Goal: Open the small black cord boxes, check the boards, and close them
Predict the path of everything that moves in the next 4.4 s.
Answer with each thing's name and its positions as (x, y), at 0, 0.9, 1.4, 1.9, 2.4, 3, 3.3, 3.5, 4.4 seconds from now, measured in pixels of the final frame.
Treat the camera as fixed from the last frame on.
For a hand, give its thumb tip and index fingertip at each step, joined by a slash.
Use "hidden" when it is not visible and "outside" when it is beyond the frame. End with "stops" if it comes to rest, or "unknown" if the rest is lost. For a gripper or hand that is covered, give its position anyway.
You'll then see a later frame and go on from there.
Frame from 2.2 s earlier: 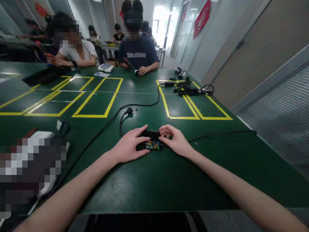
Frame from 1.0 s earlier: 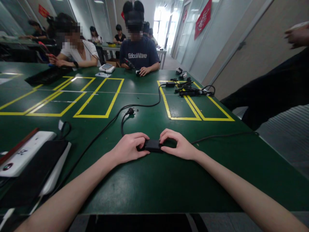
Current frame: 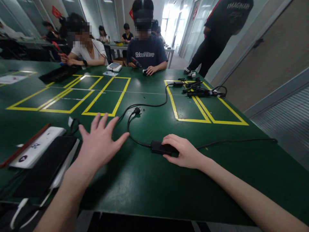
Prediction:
left hand: (125, 134)/(118, 121) (156, 151)/(159, 144) (161, 154)/(156, 149) (165, 160)/(155, 149) (165, 149)/(153, 154) (163, 149)/(155, 143) (161, 150)/(163, 132) (153, 148)/(158, 141) (155, 149)/(156, 145)
right hand: (165, 154)/(161, 148) (162, 151)/(160, 145) (162, 153)/(159, 145) (164, 154)/(161, 147) (166, 152)/(158, 146) (166, 149)/(162, 142) (165, 145)/(162, 140) (165, 143)/(160, 141) (162, 154)/(158, 146)

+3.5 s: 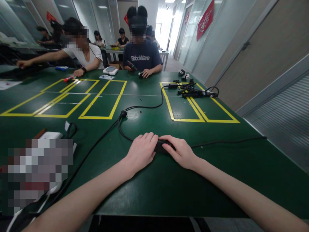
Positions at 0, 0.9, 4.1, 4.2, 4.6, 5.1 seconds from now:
black cord box with circuit board: (162, 146) (162, 148) (219, 119) (220, 119) (222, 118) (223, 118)
left hand: (151, 149)/(156, 142) (153, 150)/(154, 146) (160, 156)/(163, 155) stops
right hand: (162, 144)/(157, 141) (160, 154)/(156, 147) (219, 117)/(226, 112) (216, 117)/(224, 112) (214, 119)/(218, 118) (218, 119)/(222, 116)

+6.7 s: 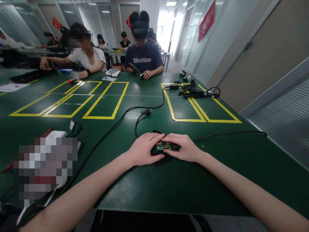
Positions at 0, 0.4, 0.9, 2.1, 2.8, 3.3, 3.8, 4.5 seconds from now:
black cord box with circuit board: (164, 146) (160, 148) (160, 143) (158, 142) (159, 141) (159, 139) (160, 149) (159, 142)
black plastic box base shell: (162, 160) (160, 156) (160, 156) (160, 156) (160, 156) (160, 156) (159, 153) (158, 145)
left hand: (163, 157)/(166, 136) (163, 157)/(163, 134) (158, 150)/(159, 140) (149, 141)/(153, 138) (151, 139)/(154, 138) (150, 135)/(150, 138) (149, 147)/(150, 148) (149, 142)/(150, 141)
right hand: (165, 150)/(160, 143) (167, 151)/(161, 141) (169, 144)/(170, 145) (165, 146)/(163, 138) (165, 144)/(161, 136) (167, 138)/(168, 139) (168, 147)/(168, 149) (168, 142)/(167, 141)

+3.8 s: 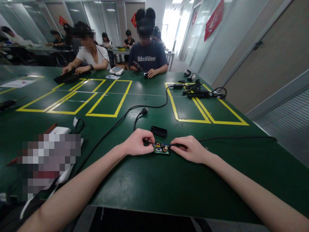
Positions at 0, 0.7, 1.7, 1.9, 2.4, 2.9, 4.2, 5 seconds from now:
black cord box with circuit board: (162, 149) (161, 142) stops
black plastic box lid: (159, 131) (159, 131) (159, 131) (159, 131) (158, 132) (161, 134) (161, 140) (162, 141)
black plastic box base shell: (162, 153) (161, 145) (161, 146) (162, 146) (160, 147) (162, 149) (161, 147) (162, 146)
left hand: (151, 147)/(152, 148) (151, 141)/(152, 141) (151, 143)/(150, 145) (153, 143)/(150, 145) (157, 149)/(158, 132) (157, 150)/(160, 140) (158, 148)/(161, 137) (161, 147)/(159, 142)
right hand: (170, 148)/(170, 149) (170, 142)/(169, 141) (169, 147)/(169, 146) (169, 147)/(169, 146) (169, 139)/(162, 133) (169, 138)/(167, 138) (169, 149)/(165, 143) (164, 146)/(162, 141)

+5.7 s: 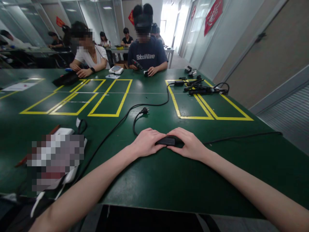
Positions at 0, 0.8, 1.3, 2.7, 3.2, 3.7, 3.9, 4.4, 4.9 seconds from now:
black cord box with circuit board: (168, 142) (168, 141) (168, 141) (211, 107) (223, 112) (218, 114) stops
black plastic box lid: (168, 140) (167, 139) (168, 139) (211, 107) (223, 111) (218, 113) (219, 112) (219, 111) hidden
black plastic box base shell: (168, 144) (168, 144) (168, 144) (211, 109) (223, 114) (218, 116) (219, 115) (219, 115) hidden
left hand: (165, 146)/(166, 139) (165, 145)/(165, 139) (166, 145)/(166, 138) (166, 144)/(173, 133) (165, 146)/(167, 145) stops
right hand: (168, 144)/(166, 140) (168, 144)/(166, 141) (169, 144)/(166, 141) (216, 106)/(211, 110) (219, 114)/(226, 113) (215, 117)/(219, 114) (216, 117)/(219, 113) (219, 114)/(221, 113) (221, 111)/(229, 109)

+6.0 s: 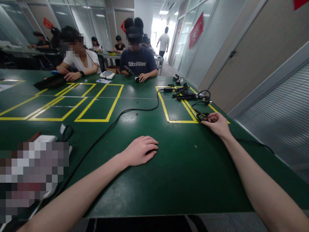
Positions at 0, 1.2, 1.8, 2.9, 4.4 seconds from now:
black cord box with circuit board: (207, 118) (193, 121) (157, 158) (156, 148) (153, 141)
left hand: (156, 152)/(159, 151) (156, 152)/(158, 151) (161, 166)/(159, 151) (150, 146)/(156, 140) (150, 146)/(152, 139)
right hand: (201, 121)/(207, 118) (189, 124)/(190, 119) (161, 163)/(151, 157) (160, 156)/(163, 151) (160, 142)/(159, 143)

